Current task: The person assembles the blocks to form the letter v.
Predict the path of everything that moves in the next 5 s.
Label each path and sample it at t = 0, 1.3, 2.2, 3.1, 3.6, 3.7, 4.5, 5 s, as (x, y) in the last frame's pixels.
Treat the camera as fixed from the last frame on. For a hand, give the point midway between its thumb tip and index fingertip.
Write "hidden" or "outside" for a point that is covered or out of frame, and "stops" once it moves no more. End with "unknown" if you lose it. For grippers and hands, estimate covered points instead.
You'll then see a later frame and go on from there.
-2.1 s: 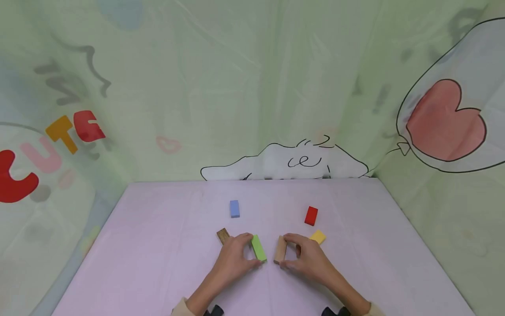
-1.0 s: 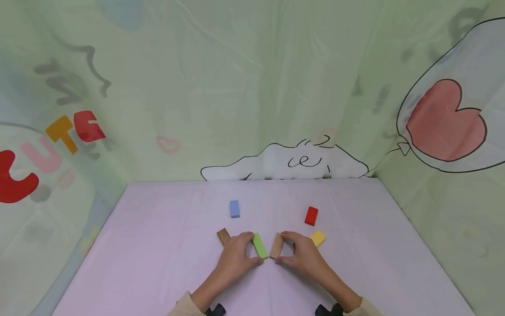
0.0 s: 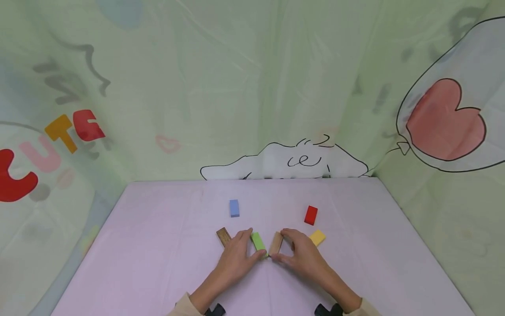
red block: (311, 215) (311, 215) (311, 214) (306, 214) (299, 217) (297, 218) (290, 220) (287, 222)
left hand: (270, 240) (283, 266) unknown
right hand: (288, 244) (325, 220) (325, 217) (320, 216) (313, 219) (311, 220) (304, 222) (300, 223)

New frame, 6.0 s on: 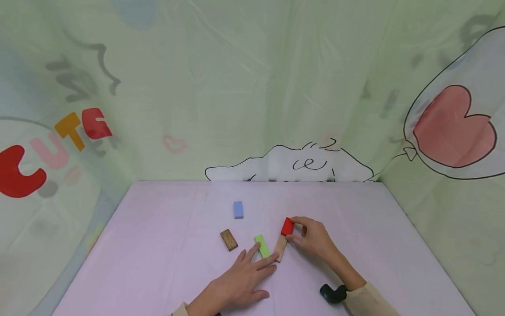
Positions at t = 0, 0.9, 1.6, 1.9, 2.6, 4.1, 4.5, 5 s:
right hand: (301, 229) (301, 230) (301, 230) (301, 230) (305, 229) (323, 235) (327, 239) (329, 242)

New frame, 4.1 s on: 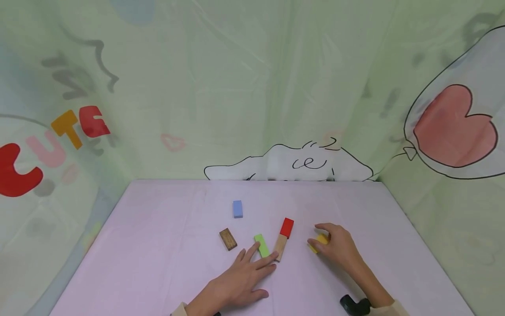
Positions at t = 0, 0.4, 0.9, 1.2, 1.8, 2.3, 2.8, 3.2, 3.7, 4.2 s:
yellow block: (318, 242) (319, 242) (319, 242) (319, 243) (319, 243) (317, 239) (311, 230) (306, 226) (303, 220) (301, 216)
right hand: (323, 234) (327, 238) (329, 242) (330, 243) (330, 243) (327, 239) (322, 231) (318, 226) (315, 220) (313, 215)

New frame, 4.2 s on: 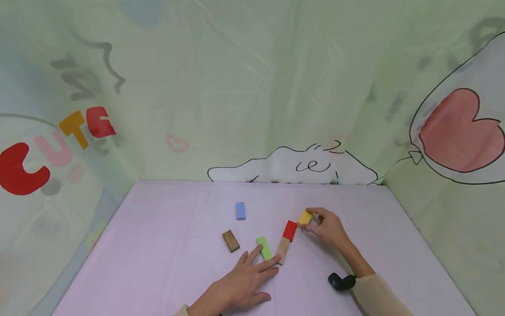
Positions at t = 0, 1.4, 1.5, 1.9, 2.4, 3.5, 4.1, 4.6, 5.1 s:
yellow block: (305, 219) (296, 214) stops
right hand: (316, 218) (307, 213) (306, 213) (306, 215) (306, 214) (302, 223) (300, 233) (298, 236) (299, 237)

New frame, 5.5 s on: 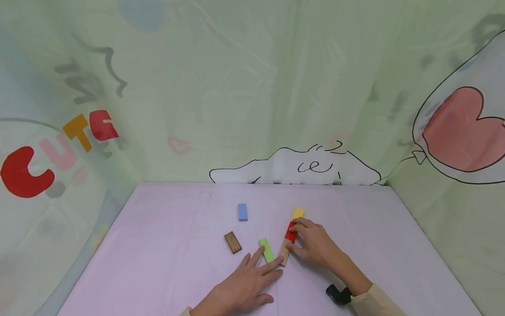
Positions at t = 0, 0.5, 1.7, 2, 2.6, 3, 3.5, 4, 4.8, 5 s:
dark brown wooden block: (233, 242) (233, 242) (233, 242) (233, 242) (231, 240) (230, 237) (235, 231) (240, 229) (247, 227) (249, 228)
left hand: (291, 286) (289, 277) (242, 242) (243, 243) (241, 242) (240, 238) (244, 233) (249, 230) (256, 228) (258, 229)

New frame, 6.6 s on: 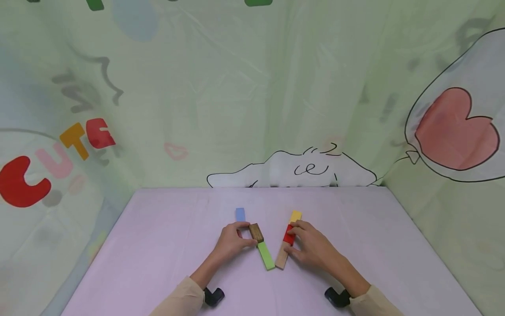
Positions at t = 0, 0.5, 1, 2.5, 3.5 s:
left hand: (265, 233) (266, 233) (266, 234) (265, 231) (251, 221)

